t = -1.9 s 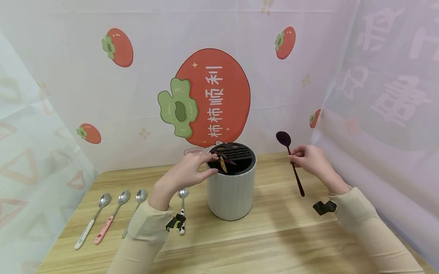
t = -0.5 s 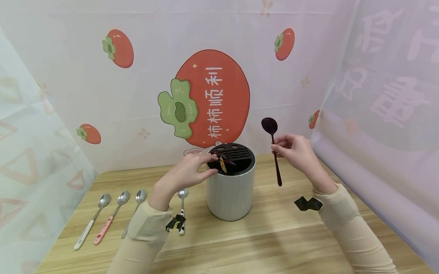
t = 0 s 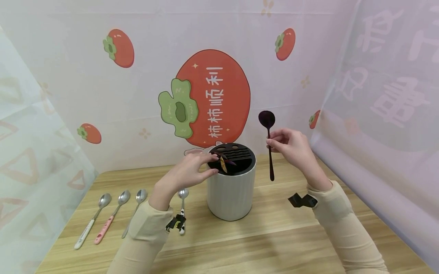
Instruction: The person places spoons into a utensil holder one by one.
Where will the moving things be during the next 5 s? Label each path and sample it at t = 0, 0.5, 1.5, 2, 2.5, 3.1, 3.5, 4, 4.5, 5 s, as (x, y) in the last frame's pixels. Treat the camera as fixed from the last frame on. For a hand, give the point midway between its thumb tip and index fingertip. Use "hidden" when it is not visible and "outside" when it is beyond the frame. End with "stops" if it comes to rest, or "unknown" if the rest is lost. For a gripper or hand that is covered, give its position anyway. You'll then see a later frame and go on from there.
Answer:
dark purple long-handled spoon: (270, 145) (264, 139) (258, 127) (254, 127) (252, 134) (251, 141) (251, 144) (249, 148) (248, 153) hidden
right hand: (269, 141) (264, 134) (258, 122) (254, 122) (252, 127) (253, 132) (252, 134) (251, 139) (249, 145) (255, 149)

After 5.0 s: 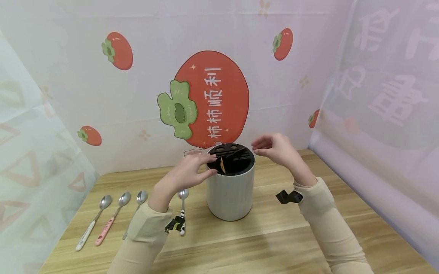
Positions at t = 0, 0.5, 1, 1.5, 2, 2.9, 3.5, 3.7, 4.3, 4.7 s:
right hand: (253, 149) (252, 154) (249, 161) (247, 162) stops

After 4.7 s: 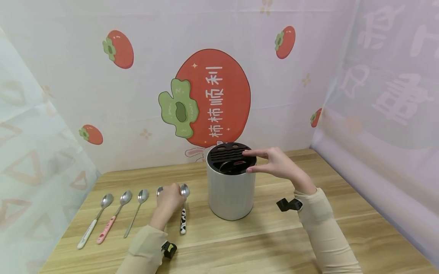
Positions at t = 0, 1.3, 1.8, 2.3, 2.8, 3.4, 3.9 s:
spoon with cow-print handle: (184, 209) (184, 209) (184, 208) (185, 208) (183, 208) (183, 205) (183, 197)

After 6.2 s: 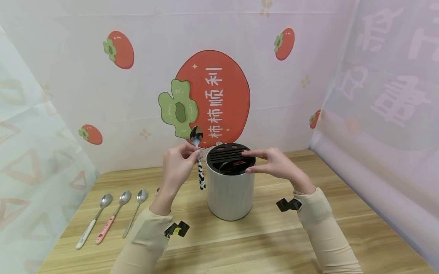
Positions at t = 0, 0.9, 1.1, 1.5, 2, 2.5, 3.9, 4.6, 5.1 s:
spoon with cow-print handle: (199, 159) (203, 147) (204, 144) (204, 139) (206, 137) (209, 139) (211, 149) (213, 157) (228, 161)
left hand: (199, 152) (203, 140) (203, 138) (203, 133) (204, 130) (208, 132) (210, 144) (212, 152) (202, 153)

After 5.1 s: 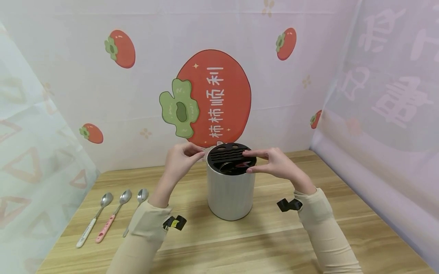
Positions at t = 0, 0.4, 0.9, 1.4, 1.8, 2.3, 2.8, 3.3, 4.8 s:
spoon with cow-print handle: (229, 161) (241, 164) stops
left hand: (203, 153) (189, 159) (178, 169) (172, 180) (167, 189) (163, 195) (160, 202) (159, 205) (162, 205)

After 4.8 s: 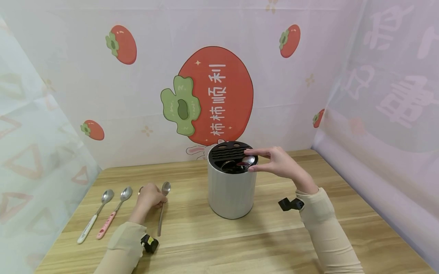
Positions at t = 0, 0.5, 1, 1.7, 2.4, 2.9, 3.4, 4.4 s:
plain stainless steel spoon: (163, 208) (164, 206) (165, 201) (171, 192) (180, 181) (185, 175) (190, 168) (198, 152)
left hand: (163, 203) (162, 201) (165, 194) (170, 185) (180, 173) (185, 167) (190, 159) (198, 143)

